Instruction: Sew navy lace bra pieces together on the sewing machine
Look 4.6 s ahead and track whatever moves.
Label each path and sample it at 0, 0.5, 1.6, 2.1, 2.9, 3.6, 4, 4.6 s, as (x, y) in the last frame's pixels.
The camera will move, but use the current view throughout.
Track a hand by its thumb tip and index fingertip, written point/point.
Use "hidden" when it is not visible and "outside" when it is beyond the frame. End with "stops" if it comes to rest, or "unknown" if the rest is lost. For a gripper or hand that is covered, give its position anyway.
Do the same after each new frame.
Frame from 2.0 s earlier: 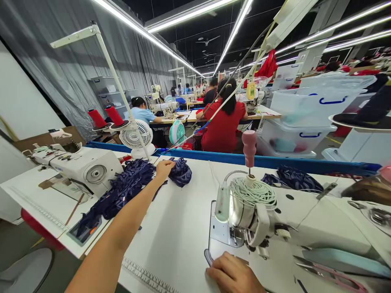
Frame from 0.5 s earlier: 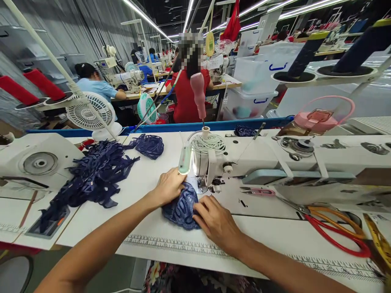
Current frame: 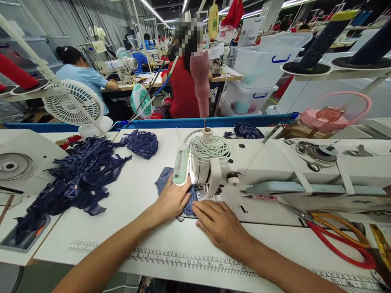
navy lace bra cup: (177, 190) (176, 181) stops
left hand: (188, 194)/(195, 186) (183, 203)/(197, 201) (187, 199)/(187, 206) (185, 197)/(187, 205) (188, 196)/(189, 202) (189, 198)/(191, 204) (189, 198)/(191, 203) (190, 206)/(196, 204)
right hand: (200, 219)/(192, 210) (212, 201)/(206, 200) (204, 204)/(197, 203) (210, 207)/(197, 201) (204, 210)/(196, 208) (206, 210)/(197, 206) (206, 206)/(199, 200) (208, 205)/(200, 200)

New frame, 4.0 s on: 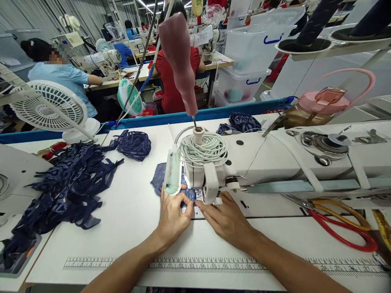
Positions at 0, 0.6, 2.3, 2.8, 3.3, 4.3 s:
navy lace bra cup: (171, 182) (170, 183) (169, 176) (165, 169) stops
left hand: (188, 200)/(190, 205) (189, 209)/(195, 205) (186, 200)/(193, 198) (180, 196)/(191, 196) unknown

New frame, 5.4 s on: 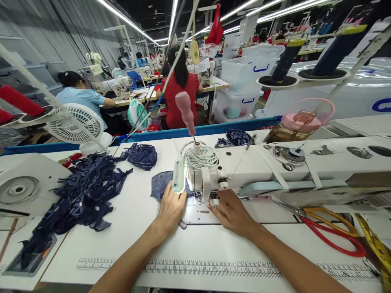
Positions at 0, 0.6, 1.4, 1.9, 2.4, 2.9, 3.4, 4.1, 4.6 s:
navy lace bra cup: (166, 186) (177, 218) (190, 239) (140, 271) (114, 273) (129, 262) (192, 282) (193, 287) (195, 284)
navy lace bra cup: (142, 156) (142, 156) (142, 156) (142, 156) (142, 157) (155, 228) (212, 259) (209, 271) (205, 275)
left hand: (178, 198)/(185, 200) (185, 233)/(187, 240) (188, 230)/(189, 233) (130, 243)/(137, 250) (104, 257)/(111, 267) (126, 231)/(131, 235) (190, 237)/(189, 244) (194, 238)/(194, 243) (193, 240)/(192, 243)
right hand: (214, 204)/(213, 207) (191, 223)/(182, 226) (192, 226)/(193, 230) (149, 189)/(147, 190) (141, 157)/(145, 155) (126, 208)/(136, 214) (208, 234)/(199, 224) (198, 242)/(195, 241) (199, 244)/(197, 248)

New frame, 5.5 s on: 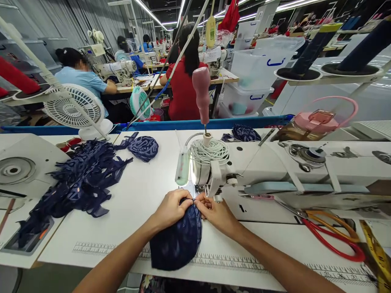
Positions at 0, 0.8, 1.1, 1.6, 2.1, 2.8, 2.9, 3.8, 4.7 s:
navy lace bra cup: (168, 248) hidden hidden hidden hidden hidden hidden hidden (188, 278)
navy lace bra cup: (179, 235) (184, 222) (182, 218) (183, 213) (184, 213) (185, 214) (185, 214) (187, 214) outside
left hand: (191, 200)/(191, 205) (190, 194)/(192, 196) (191, 192)/(192, 194) (191, 189)/(190, 188) (192, 188)/(189, 187) (191, 188)/(188, 189) (190, 188)/(188, 190) (191, 186)/(190, 187) (186, 219)/(186, 228)
right hand: (196, 201)/(195, 206) (202, 207)/(198, 195) (201, 209)/(198, 198) (202, 205)/(197, 196) (202, 206)/(198, 194) (216, 197)/(211, 199) (222, 193)/(216, 196) (206, 205)/(198, 198) (192, 240)/(193, 241)

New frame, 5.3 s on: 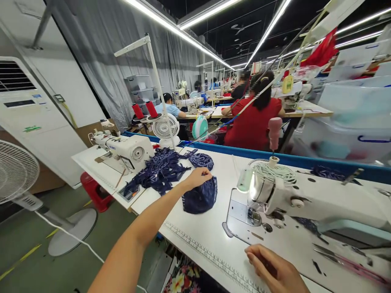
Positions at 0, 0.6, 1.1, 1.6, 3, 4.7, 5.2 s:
navy lace bra cup: (195, 199) (230, 273) (235, 290) outside outside (191, 178) (191, 178)
navy lace bra cup: (203, 195) (235, 274) (241, 292) outside outside (215, 182) (215, 182)
navy lace bra band: hidden hidden hidden hidden hidden (151, 168) (137, 151)
left hand: (212, 179)/(210, 181) (248, 236)/(245, 245) (251, 256)/(240, 266) (268, 283)/outside (268, 288)/outside (155, 166)/(150, 163) (128, 132)/(133, 135)
right hand: (248, 253)/(249, 260) (248, 244)/(251, 257) (321, 271)/(307, 267) outside (272, 289)/outside unknown

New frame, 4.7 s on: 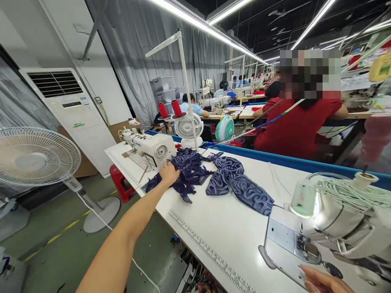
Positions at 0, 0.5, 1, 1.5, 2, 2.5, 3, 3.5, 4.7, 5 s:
navy lace bra band: (175, 168) (164, 149) (202, 139) outside outside outside (317, 284) (299, 287) (311, 286) outside
left hand: (179, 166)/(175, 163) (158, 130)/(161, 133) (203, 145)/(209, 147) outside (228, 250)/(239, 252) outside (249, 213)/(253, 203) (220, 222)/(221, 205) outside outside

